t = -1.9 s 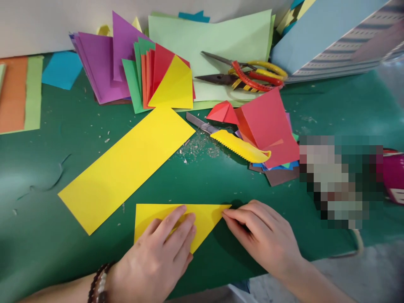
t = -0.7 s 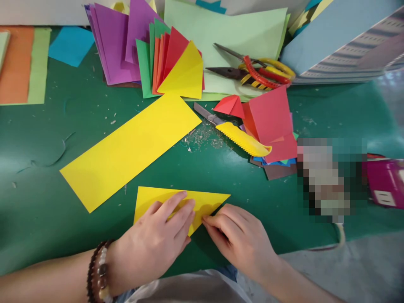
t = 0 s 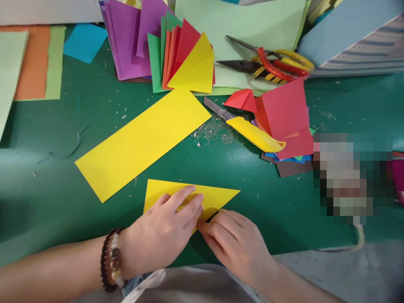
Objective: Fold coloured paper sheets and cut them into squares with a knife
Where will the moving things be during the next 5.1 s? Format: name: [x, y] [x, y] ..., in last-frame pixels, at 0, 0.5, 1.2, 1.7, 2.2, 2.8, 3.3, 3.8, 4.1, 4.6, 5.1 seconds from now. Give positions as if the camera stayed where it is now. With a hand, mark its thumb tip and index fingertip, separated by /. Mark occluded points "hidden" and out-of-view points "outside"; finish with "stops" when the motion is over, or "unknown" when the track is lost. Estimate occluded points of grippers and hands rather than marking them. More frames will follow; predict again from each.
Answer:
left hand: [193, 222]/[201, 209] [193, 222]/[201, 207] [195, 225]/[202, 209] [196, 223]/[203, 207] [193, 221]/[203, 207] [193, 221]/[199, 212] [194, 225]/[203, 207] [192, 224]/[202, 205] [191, 226]/[202, 206] [191, 227]/[202, 207] [184, 228]/[198, 210]
right hand: [206, 226]/[205, 235] [190, 246]/[186, 251] [212, 222]/[210, 227] [221, 209]/[226, 222] [233, 199]/[236, 213] [243, 190]/[249, 207] [252, 186]/[254, 194] [248, 183]/[251, 195] [247, 187]/[246, 191] [244, 185]/[246, 195] [240, 198]/[230, 189]

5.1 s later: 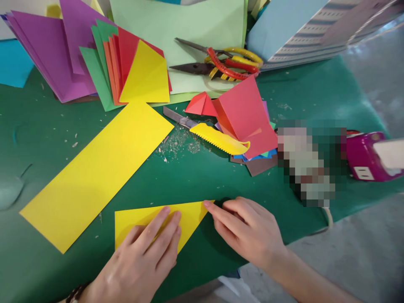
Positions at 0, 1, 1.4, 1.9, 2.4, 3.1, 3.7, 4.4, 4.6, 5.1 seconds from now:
folded yellow paper sheet: [157, 226] [159, 229] [158, 229] [160, 231] [162, 234] [155, 249] [156, 244] [165, 226] [163, 229] [169, 226]
left hand: [167, 258]/[179, 233] [173, 259]/[181, 231] [175, 259]/[181, 231] [164, 254]/[183, 231] [168, 256]/[182, 234] outside/[170, 286] [144, 300]/[154, 282] [148, 251]/[143, 257] [143, 256]/[143, 255] [140, 266]/[146, 245]
right hand: [217, 213]/[206, 206] [215, 206]/[214, 208] [216, 205]/[217, 208] [200, 230]/[200, 239] [171, 273]/[176, 283] [218, 238]/[198, 241] [181, 247]/[166, 245] [186, 219]/[177, 227] [189, 226]/[179, 235] unknown

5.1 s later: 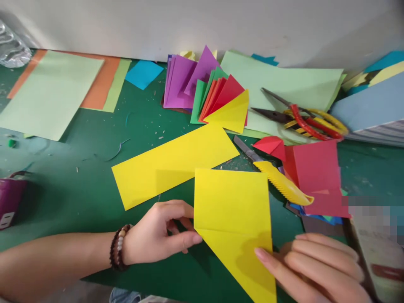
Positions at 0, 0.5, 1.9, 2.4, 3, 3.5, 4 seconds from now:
folded yellow paper sheet: [236, 223] [225, 221] [216, 230] [216, 224] [211, 212] [215, 208] [215, 208]
left hand: [206, 240]/[203, 230] [197, 227]/[191, 231] [198, 242]/[193, 245] [196, 233]/[190, 237] [197, 226]/[192, 230] [199, 225]/[216, 227] [201, 231]/[209, 230]

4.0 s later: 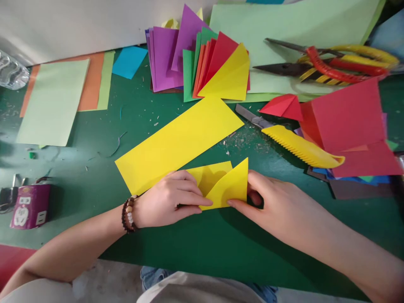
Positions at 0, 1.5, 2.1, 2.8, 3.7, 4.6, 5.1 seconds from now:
left hand: [204, 210]/[213, 207] [198, 209]/[211, 199] [194, 204]/[214, 195] [194, 203]/[213, 194] [196, 205]/[216, 195] [194, 190]/[213, 190] [193, 191]/[210, 188]
right hand: [233, 197]/[250, 198] [237, 195]/[244, 194] [236, 188]/[232, 160] [231, 188]/[210, 169] [234, 190]/[217, 171] [260, 208]/[253, 196] [249, 204]/[238, 196]

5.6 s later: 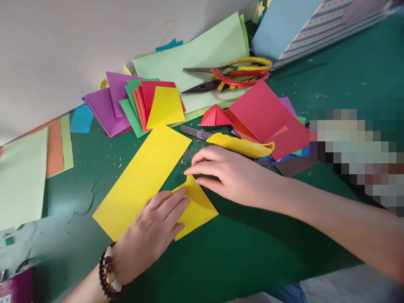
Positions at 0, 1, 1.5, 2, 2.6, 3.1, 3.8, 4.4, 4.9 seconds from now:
left hand: [184, 221]/[192, 202] [186, 221]/[192, 206] [182, 222]/[192, 205] [185, 226]/[192, 204] [184, 227]/[191, 205] [178, 222]/[189, 203] [177, 222]/[190, 203] [183, 220]/[194, 199] [189, 224]/[200, 199]
right hand: [199, 177]/[188, 176] [189, 177]/[192, 180] [188, 168]/[187, 171] [209, 212]/[208, 212] [218, 211]/[210, 206] [218, 206]/[209, 198] [218, 207]/[205, 198] [215, 210]/[206, 202] [216, 213]/[215, 214]

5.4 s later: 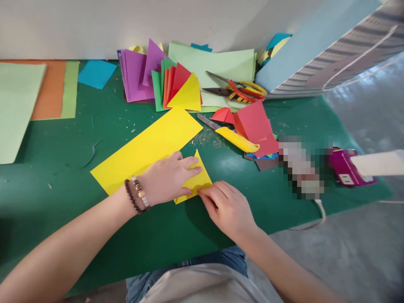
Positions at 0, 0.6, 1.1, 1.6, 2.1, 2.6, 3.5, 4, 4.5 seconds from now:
left hand: [191, 191]/[201, 171] [191, 185]/[200, 172] [190, 187]/[200, 172] [189, 195]/[200, 171] [187, 195]/[200, 170] [187, 198]/[200, 172] [186, 199]/[199, 171] [189, 193]/[200, 172] [187, 185]/[199, 173]
right hand: [204, 191]/[203, 197] [193, 198]/[191, 205] [180, 207]/[182, 214] [193, 198]/[194, 205] [196, 195]/[198, 206] [213, 190]/[212, 200] [219, 187]/[218, 193] [203, 193]/[202, 201] [179, 205]/[178, 213]

